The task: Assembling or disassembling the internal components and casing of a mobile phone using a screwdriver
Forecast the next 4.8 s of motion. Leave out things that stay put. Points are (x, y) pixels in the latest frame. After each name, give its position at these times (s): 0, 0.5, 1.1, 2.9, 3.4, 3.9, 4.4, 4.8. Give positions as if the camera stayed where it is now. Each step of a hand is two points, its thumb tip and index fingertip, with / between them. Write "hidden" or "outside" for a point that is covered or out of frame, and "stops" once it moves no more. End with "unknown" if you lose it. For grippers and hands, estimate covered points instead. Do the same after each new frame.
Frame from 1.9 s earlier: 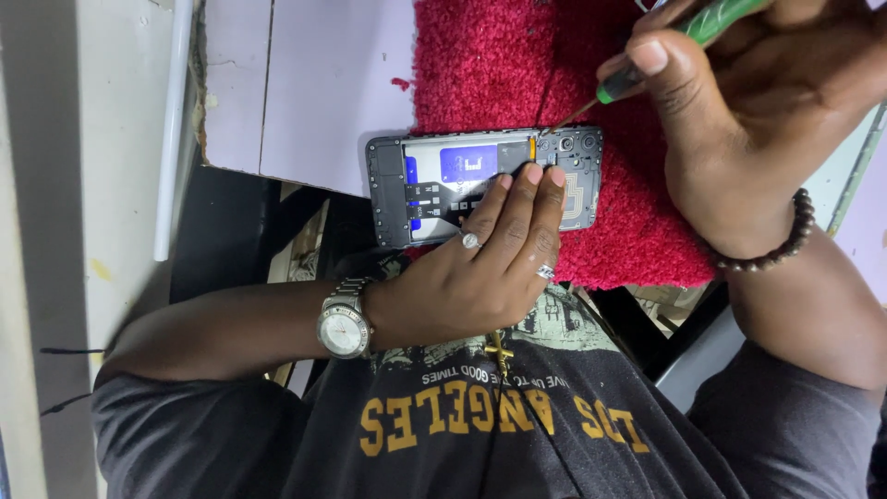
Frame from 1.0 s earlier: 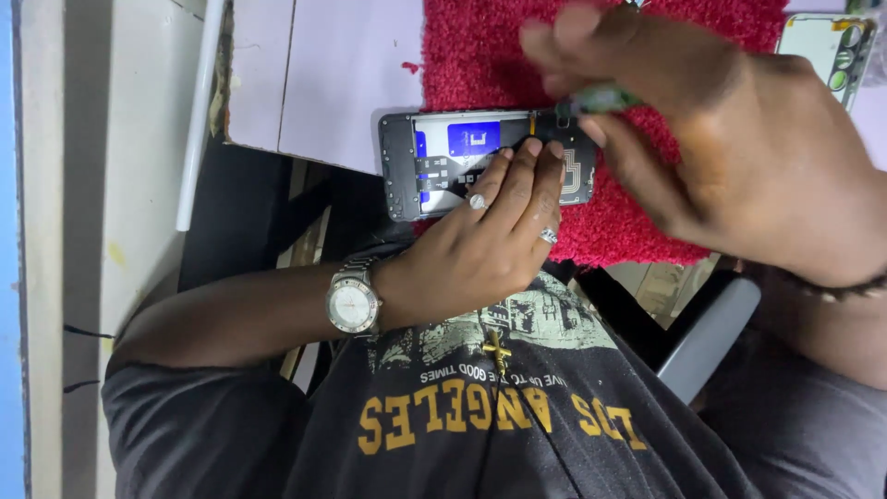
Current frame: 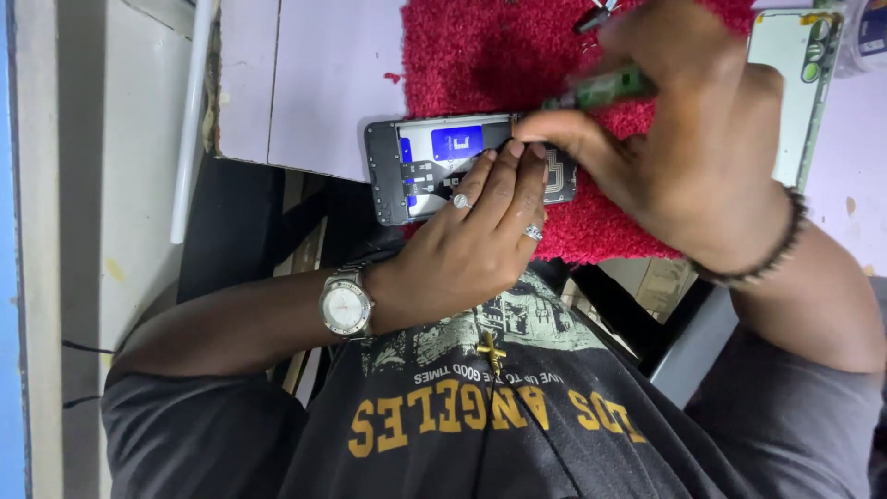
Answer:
green-handled screwdriver: (607, 89) (609, 69) (629, 65) hidden (710, 33) (706, 41) (699, 53) (685, 48)
left hand: (535, 218)/(536, 170) (532, 218)/(539, 162) (533, 218)/(538, 160) (541, 219)/(532, 194) (533, 224)/(509, 218) (554, 219)/(521, 208) (555, 215)/(546, 173) (554, 221)/(546, 169)
right hand: (525, 131)/(603, 34) (542, 102)/(618, 25) (541, 117)/(623, 25) unknown

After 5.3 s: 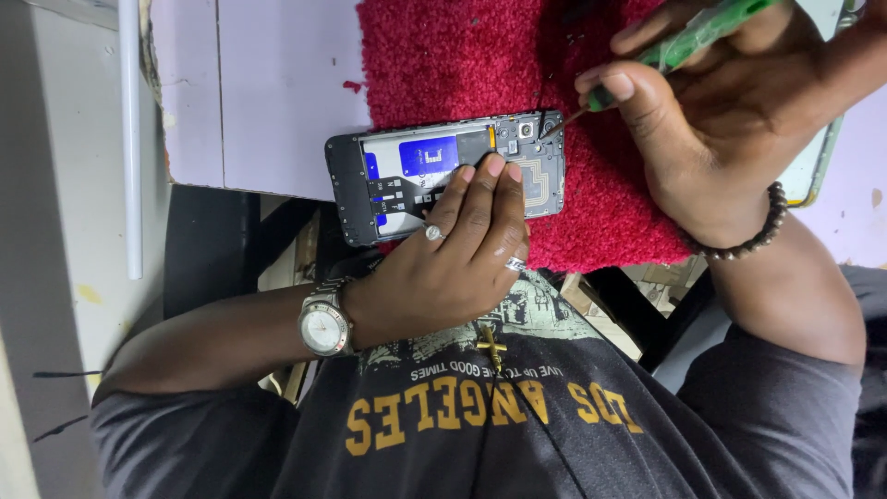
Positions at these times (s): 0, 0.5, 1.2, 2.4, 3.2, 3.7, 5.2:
green-handled screwdriver: (665, 55) (621, 136) (623, 143) (634, 123) (670, 101) (594, 142) (545, 161)
left hand: (529, 238)/(522, 180) (522, 236)/(508, 198) (514, 237)/(502, 204) (487, 261)/(490, 216) (495, 233)/(481, 229) (495, 219)/(482, 220) (472, 220)/(473, 229)
right hand: (598, 66)/outside (562, 177)/(592, 100) (576, 169)/(631, 86) (590, 138)/(658, 60) (617, 118)/(715, 67) (549, 198)/(594, 182) (522, 214)/(562, 220)

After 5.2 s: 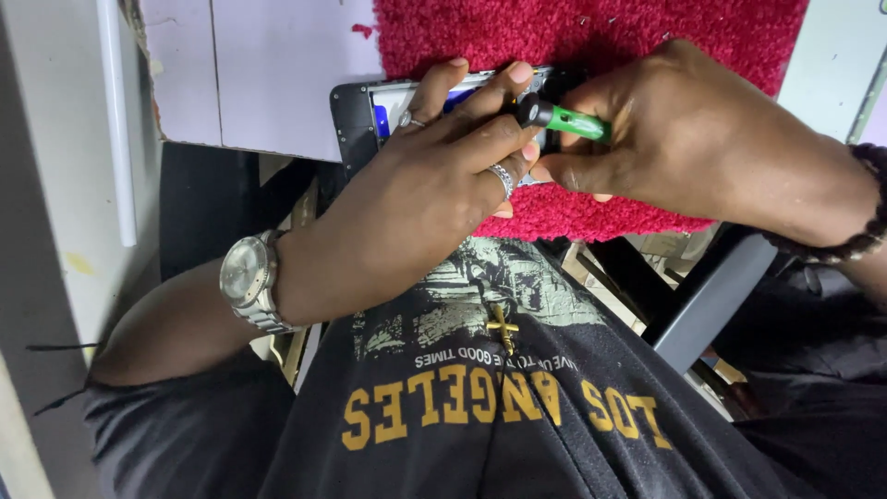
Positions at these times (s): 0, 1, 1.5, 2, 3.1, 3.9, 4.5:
green-handled screwdriver: (575, 123) (601, 122) (694, 64) outside outside (770, 56) (768, 53)
opened smartphone with exposed battery: (457, 134) (460, 127) (465, 124) (476, 124) (475, 123) stops
left hand: (496, 188)/(497, 198) (518, 180)/(514, 171) (548, 185)/(578, 140) (549, 189)/(588, 152) (530, 189)/(584, 153) (530, 188)/(574, 155) (532, 189)/(566, 157)
right hand: (548, 181)/(592, 187) (565, 170)/(631, 159) unknown

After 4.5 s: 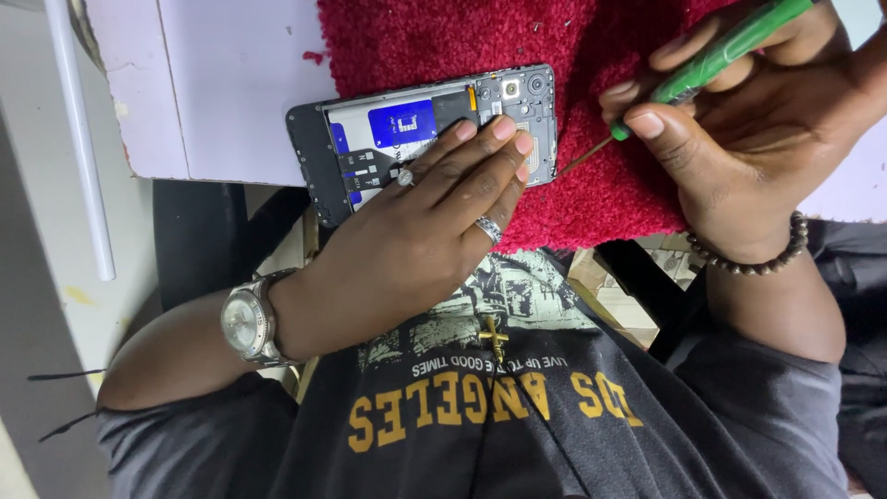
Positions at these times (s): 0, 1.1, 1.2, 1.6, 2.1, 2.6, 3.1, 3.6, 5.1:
green-handled screwdriver: (707, 64) (719, 82) (720, 80) (722, 78) (736, 87) (735, 93) (730, 100) (748, 113) (726, 134)
left hand: (490, 210)/(520, 177) (480, 214)/(502, 202) (481, 214)/(513, 189) (479, 210)/(523, 174) (552, 195)/(542, 171) (548, 167)/(530, 196) (554, 188)/(540, 182) (531, 186)/(538, 173) (540, 179)/(530, 190)
right hand: (637, 122)/(833, 38) (638, 116)/(829, 42) (639, 115)/(833, 39) (641, 110)/(792, 54) (653, 113)/(705, 91) (640, 124)/(689, 106) (639, 130)/(858, 58) (635, 118)/(685, 106) (632, 159)/(861, 105)

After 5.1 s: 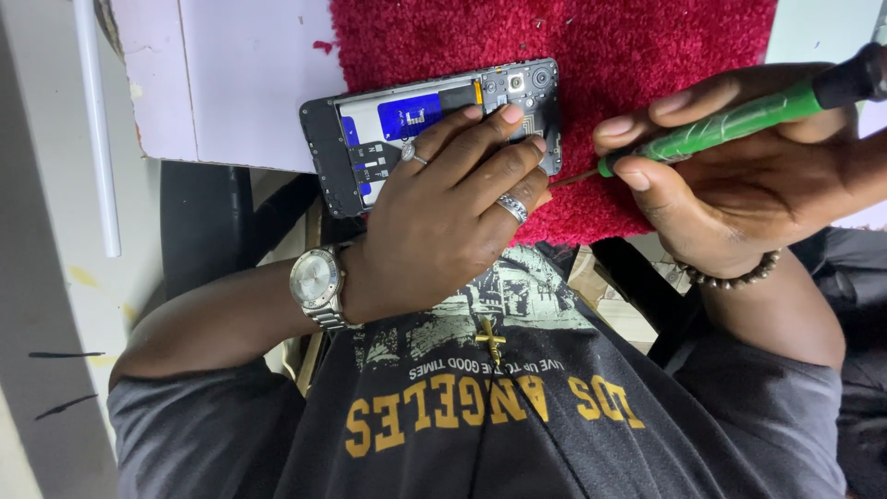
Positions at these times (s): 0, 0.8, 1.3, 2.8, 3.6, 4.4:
green-handled screwdriver: (721, 128) (734, 114) (725, 124) (665, 180) (684, 178) (689, 178)
left hand: (541, 172)/(531, 184) (541, 175)/(531, 173) (528, 188)/(512, 199) (516, 268)/(494, 222) (457, 210)/(515, 195) (464, 198)/(544, 155)
right hand: (631, 155)/(847, 94) (638, 115)/(777, 76) (632, 148)/(875, 89) (590, 231)/(633, 164) (618, 191)/(698, 143) (584, 226)/(725, 141)

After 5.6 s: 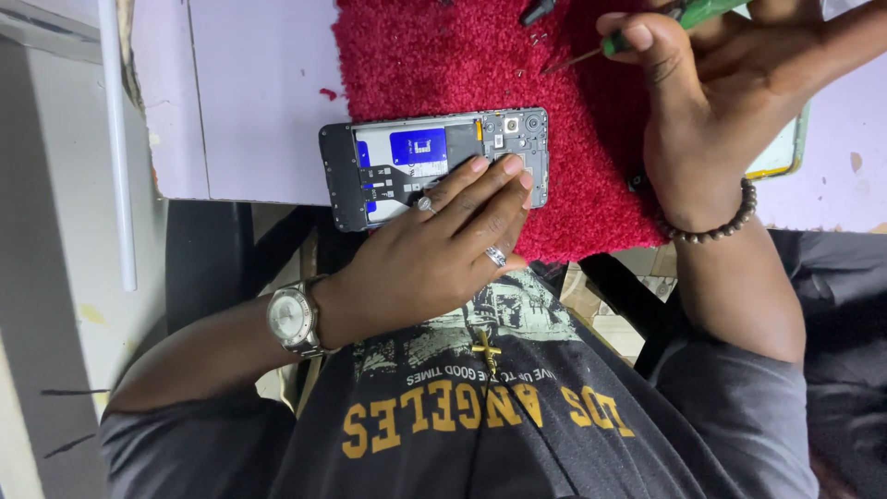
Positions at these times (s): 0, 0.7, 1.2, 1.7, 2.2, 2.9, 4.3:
green-handled screwdriver: (689, 14) (650, 31) (717, 92) (822, 186) outside outside (607, 211)
left hand: (531, 259)/(528, 191) (523, 136)/(503, 124) unknown

